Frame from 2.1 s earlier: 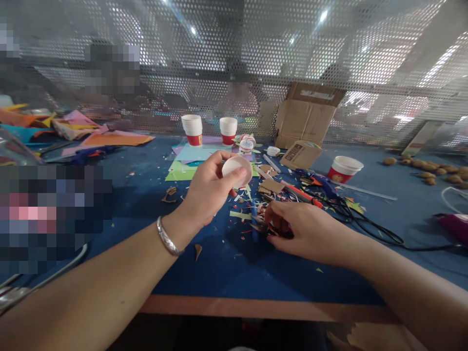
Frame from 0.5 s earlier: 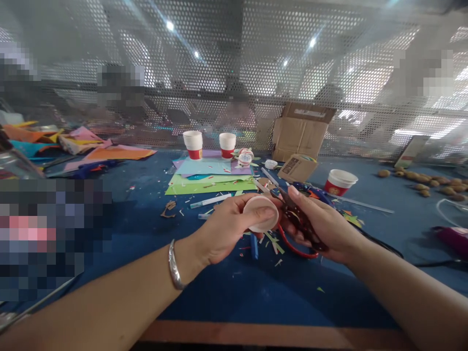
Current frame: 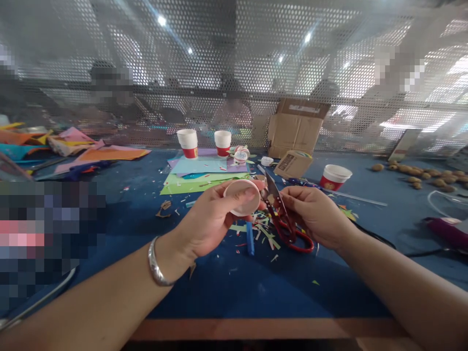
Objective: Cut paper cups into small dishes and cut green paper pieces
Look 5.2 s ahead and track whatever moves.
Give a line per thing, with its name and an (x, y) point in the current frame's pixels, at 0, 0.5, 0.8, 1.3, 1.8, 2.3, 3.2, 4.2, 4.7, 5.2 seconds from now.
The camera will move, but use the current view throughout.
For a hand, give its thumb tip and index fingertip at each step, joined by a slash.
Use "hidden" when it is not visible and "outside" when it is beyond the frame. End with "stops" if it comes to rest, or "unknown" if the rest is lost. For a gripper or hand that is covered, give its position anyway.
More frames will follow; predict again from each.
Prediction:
small red and white paper cup base: (242, 198) (245, 200) (235, 191) (244, 198) (246, 208) (247, 212) (240, 193) (243, 198) (244, 198) (242, 189)
red-handled scissors: (283, 216) (283, 217) (277, 213) (281, 207) (283, 207) (282, 210) (276, 213) stops
left hand: (260, 192)/(265, 190) (264, 193)/(267, 190) (253, 184)/(255, 180) (263, 191)/(266, 185) (265, 214)/(277, 206) (268, 225)/(272, 216) (253, 193)/(252, 179) (256, 204)/(259, 178) (259, 207)/(264, 182) (254, 201)/(257, 161)
right hand: (271, 196)/(281, 210) (267, 197)/(273, 211) (275, 191)/(264, 203) (278, 187)/(270, 197) (283, 190)/(275, 192) (280, 193)/(279, 205) (270, 197)/(268, 213) (268, 202)/(272, 220) (267, 205)/(277, 222) (270, 204)/(281, 221)

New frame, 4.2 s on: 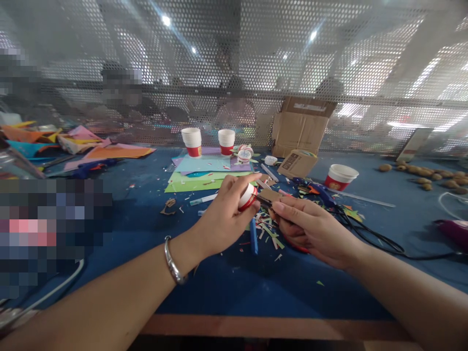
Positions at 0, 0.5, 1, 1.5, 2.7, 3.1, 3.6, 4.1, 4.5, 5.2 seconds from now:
small red and white paper cup base: (247, 197) (248, 196) (246, 188) (242, 187) (250, 191) (251, 192) (248, 192) (248, 190) (250, 190) (242, 187)
left hand: (260, 203)/(263, 177) (263, 206)/(268, 180) (259, 200)/(262, 160) (255, 199)/(256, 170) (263, 209)/(263, 177) (263, 212)/(266, 176) (257, 211)/(265, 172) (245, 196)/(271, 174) (249, 194)/(268, 173) (255, 196)/(257, 176)
right hand: (273, 200)/(277, 219) (272, 203)/(282, 221) (275, 203)/(286, 220) (274, 206)/(279, 221) (278, 199)/(283, 218) (280, 200)/(284, 219) (280, 203)/(294, 222) (279, 202)/(293, 221) (275, 203)/(280, 217) (280, 199)/(282, 206)

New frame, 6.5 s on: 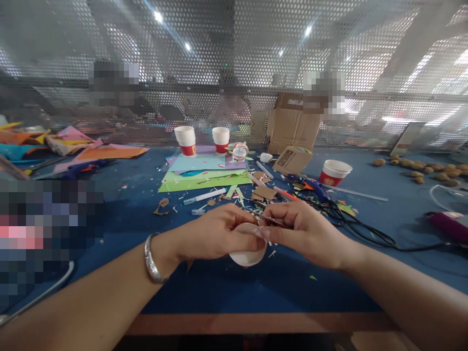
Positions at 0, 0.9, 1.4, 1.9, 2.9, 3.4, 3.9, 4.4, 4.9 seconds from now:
small red and white paper cup base: (247, 246) (250, 218) (249, 207) (253, 210) (237, 202) (246, 197) (260, 204) (241, 185) (243, 187)
red-handled scissors: (272, 221) (279, 204) (276, 205) (282, 209) (279, 206) (277, 206) (279, 205) (279, 211) (277, 214)
left hand: (269, 247)/(258, 252) (269, 217)/(258, 220) (261, 203)/(254, 208) (265, 214)/(258, 215) (252, 197)/(249, 199) (247, 183)/(260, 187) (256, 197)/(263, 194) (251, 204)/(245, 174) (252, 205)/(248, 174)
right hand: (257, 235)/(268, 239) (272, 201)/(274, 216) (268, 207)/(272, 215) (269, 218)/(283, 226) (267, 204)/(282, 215) (271, 191)/(281, 212) (270, 193)/(281, 209) (271, 199)/(283, 219) (265, 205)/(286, 225)

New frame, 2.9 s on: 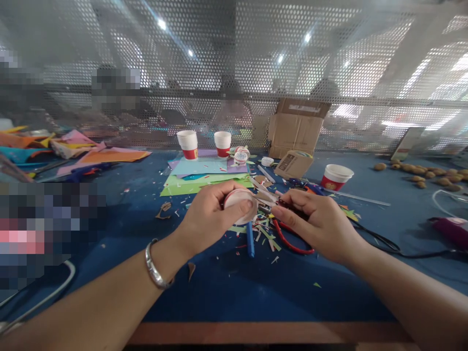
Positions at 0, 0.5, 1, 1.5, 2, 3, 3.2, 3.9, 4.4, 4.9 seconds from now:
small red and white paper cup base: (241, 207) (249, 201) (264, 209) (244, 190) (246, 191) (241, 193) (240, 192) (256, 218) (261, 221) (242, 187)
left hand: (256, 202)/(252, 203) (250, 188)/(263, 191) (260, 202)/(267, 199) (255, 209)/(248, 179) (255, 210)/(251, 178) (255, 206)/(248, 179) (250, 204)/(250, 177) (261, 199)/(266, 224) (266, 203)/(274, 219) (257, 202)/(250, 174)
right hand: (270, 209)/(285, 220) (275, 196)/(284, 217) (274, 198)/(284, 214) (275, 204)/(286, 224) (268, 210)/(290, 230) (269, 210)/(293, 229) (269, 210)/(293, 228) (273, 200)/(278, 209) (276, 196)/(278, 215) (279, 201)/(292, 220)

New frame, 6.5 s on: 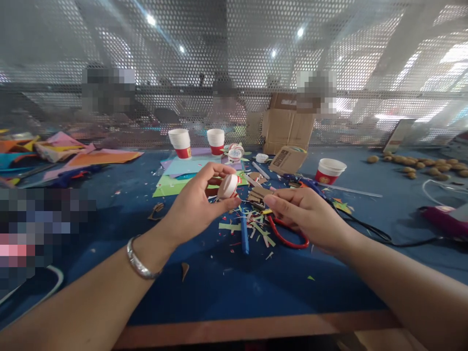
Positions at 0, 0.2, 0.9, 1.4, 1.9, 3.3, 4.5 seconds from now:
small red and white paper cup base: (228, 186) (235, 189) (237, 191) (235, 192) (231, 185) (244, 237) (242, 210)
left hand: (244, 201)/(235, 176) (249, 206)/(241, 180) (251, 209)/(245, 182) (247, 206)/(246, 183) (235, 194)/(247, 188) (261, 238)/(254, 240) (262, 208)/(249, 215)
right hand: (263, 197)/(285, 216) (266, 193)/(284, 213) (264, 196)/(285, 217) (265, 196)/(286, 218) (263, 200)/(284, 219) (254, 235)/(263, 232) (266, 201)/(268, 216)

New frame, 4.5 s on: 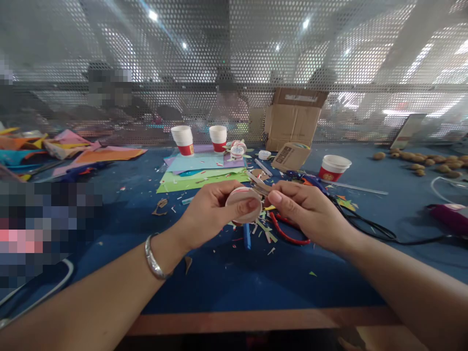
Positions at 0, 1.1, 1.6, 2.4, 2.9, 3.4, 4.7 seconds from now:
small red and white paper cup base: (244, 206) (248, 210) (245, 213) (240, 202) (242, 202) (247, 196) (236, 187)
left hand: (264, 203)/(251, 210) (262, 217)/(255, 215) (264, 214)/(249, 221) (256, 206)/(249, 207) (258, 209)/(255, 193) (253, 199)/(250, 196) (248, 205)/(245, 174)
right hand: (268, 196)/(270, 211) (267, 217)/(275, 223) (266, 208)/(278, 222) (262, 195)/(271, 212) (257, 203)/(268, 209) (261, 197)/(266, 199) (261, 200)/(272, 217)

